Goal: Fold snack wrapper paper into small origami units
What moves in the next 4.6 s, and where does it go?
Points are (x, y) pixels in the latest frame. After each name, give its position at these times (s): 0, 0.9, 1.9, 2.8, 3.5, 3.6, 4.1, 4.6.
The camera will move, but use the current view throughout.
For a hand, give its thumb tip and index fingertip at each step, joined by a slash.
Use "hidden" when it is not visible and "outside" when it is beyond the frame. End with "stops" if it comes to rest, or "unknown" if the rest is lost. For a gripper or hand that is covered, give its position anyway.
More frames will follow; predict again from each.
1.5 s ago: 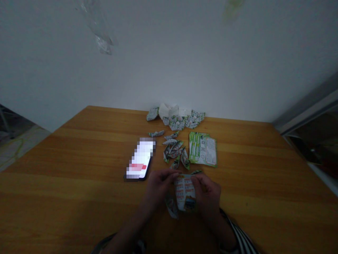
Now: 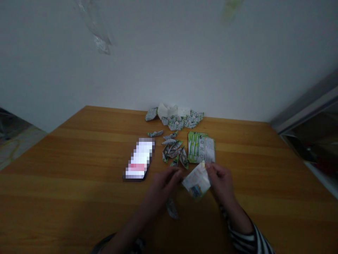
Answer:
printed snack wrapper paper: (197, 181) (179, 190) (186, 170) (187, 183) (183, 168) (183, 168) (188, 181) (190, 178)
left hand: (182, 174)/(185, 177) (179, 171)/(180, 180) (179, 174)/(182, 175) (183, 176)/(187, 170) (182, 174)/(183, 168) (180, 172)/(182, 168) (188, 186)/(189, 184) (186, 177)/(188, 182)
right hand: (207, 164)/(206, 175) (186, 179)/(180, 178) (190, 178)/(188, 177) (190, 176)/(188, 170) (189, 179)/(185, 183) (187, 182)/(182, 185) (188, 176)/(189, 178) (190, 174)/(191, 177)

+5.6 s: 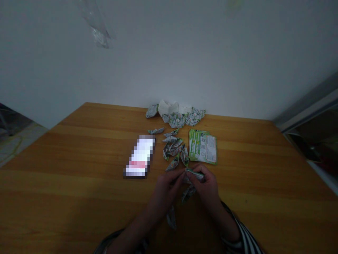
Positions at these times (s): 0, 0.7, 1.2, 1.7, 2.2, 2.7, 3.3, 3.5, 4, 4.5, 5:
printed snack wrapper paper: (192, 176) (193, 177) (191, 187) (192, 184) (188, 187) (182, 184) (185, 177) (186, 177) (185, 188) (186, 176) (183, 179)
left hand: (187, 176)/(193, 173) (188, 178)/(194, 179) (186, 184)/(190, 189) (189, 180)/(184, 171) (186, 176)/(187, 176) (181, 173)/(179, 182) (184, 173)/(183, 179) (184, 172)/(185, 178) (185, 176)/(185, 187) (184, 172)/(186, 172) (183, 171)/(185, 176)
right hand: (188, 173)/(192, 176) (189, 173)/(192, 177) (188, 177)/(187, 176) (197, 178)/(195, 182) (194, 180)/(192, 185) (189, 177)/(191, 185) (192, 172)/(196, 183) (193, 171)/(196, 183) (189, 175)/(192, 188) (191, 170)/(193, 176) (192, 178)/(185, 163)

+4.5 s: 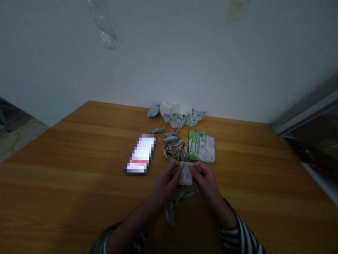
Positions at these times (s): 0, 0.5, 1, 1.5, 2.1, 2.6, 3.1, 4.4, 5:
printed snack wrapper paper: (185, 174) (183, 177) (182, 183) (181, 185) (186, 180) (185, 180) (184, 180) (186, 177) (186, 174)
left hand: (184, 170)/(186, 169) (183, 168)/(185, 174) (182, 173)/(184, 179) (182, 171)/(177, 161) (185, 174)/(180, 180) (182, 171)/(179, 178) (183, 171)/(179, 178) (181, 174)/(185, 164) (177, 170)/(181, 170)
right hand: (190, 167)/(192, 174) (191, 175)/(184, 161) (191, 183)/(182, 170) (185, 192)/(184, 176) (188, 175)/(189, 176) (189, 172)/(190, 179) (190, 171)/(190, 181) (186, 174)/(184, 180) (183, 176)/(182, 176)

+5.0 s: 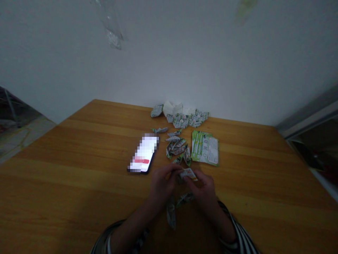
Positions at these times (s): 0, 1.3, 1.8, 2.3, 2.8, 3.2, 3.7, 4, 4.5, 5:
printed snack wrapper paper: (188, 175) (189, 169) (190, 169) (193, 165) (194, 166) (192, 167) (193, 168) (192, 169) (185, 172) (186, 187)
left hand: (179, 170)/(183, 171) (187, 179)/(189, 165) (181, 175)/(186, 174) (186, 173)/(183, 173) (188, 170)/(186, 165) (188, 172)/(187, 163) (187, 170)/(189, 167) (186, 169)/(188, 168) (178, 165)/(176, 153) (185, 171)/(186, 164)
right hand: (185, 177)/(184, 177) (195, 176)/(189, 173) (197, 176)/(191, 173) (194, 172)/(195, 175) (194, 170)/(197, 176) (192, 171)/(195, 177) (190, 172)/(194, 179) (190, 171)/(194, 177) (185, 175)/(188, 164) (185, 183)/(186, 185)

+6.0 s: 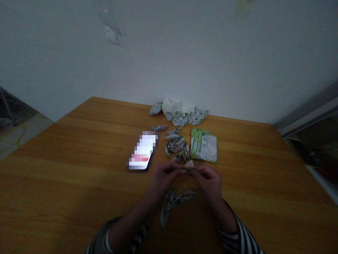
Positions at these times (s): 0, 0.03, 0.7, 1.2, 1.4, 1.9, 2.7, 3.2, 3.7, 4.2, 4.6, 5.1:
printed snack wrapper paper: (188, 167) (188, 167) (191, 165) (189, 170) (188, 169) (191, 173) (188, 176) (188, 168) (192, 169) (188, 169) (191, 168) (191, 167)
left hand: (185, 170)/(185, 170) (186, 169)/(185, 170) (186, 169)/(186, 164) (186, 170)/(186, 170) (185, 167)/(184, 164) (186, 170)/(186, 166) (184, 172)/(184, 171) (186, 167)/(181, 171) (186, 173)/(189, 166) (188, 171)/(191, 171) (187, 171)/(192, 165) (186, 172)/(189, 169)
right hand: (191, 170)/(191, 172) (191, 170)/(191, 172) (191, 167)/(191, 164) (191, 166)/(196, 177) (190, 166)/(190, 173) (192, 170)/(191, 169) (186, 173)/(186, 174) (186, 168)/(184, 173) (190, 168)/(185, 160) (193, 167)/(186, 159) (192, 168)/(188, 159) (189, 167)/(186, 162)

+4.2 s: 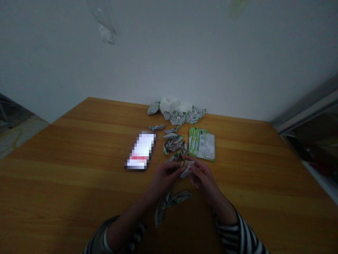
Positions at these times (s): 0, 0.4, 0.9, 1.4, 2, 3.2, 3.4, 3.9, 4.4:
left hand: (186, 169)/(189, 169) (185, 169)/(190, 163) (184, 170)/(187, 167) (186, 170)/(192, 166) (182, 167)/(183, 160) (183, 169)/(185, 158) (182, 167)/(186, 160) (184, 173)/(185, 161) (183, 169)/(186, 166)
right hand: (191, 165)/(184, 157) (190, 167)/(186, 158) (187, 165)/(184, 160) (189, 165)/(185, 157) (187, 170)/(182, 156) (188, 174)/(187, 160) (188, 172)/(187, 162) (189, 171)/(187, 164) (190, 167)/(189, 167)

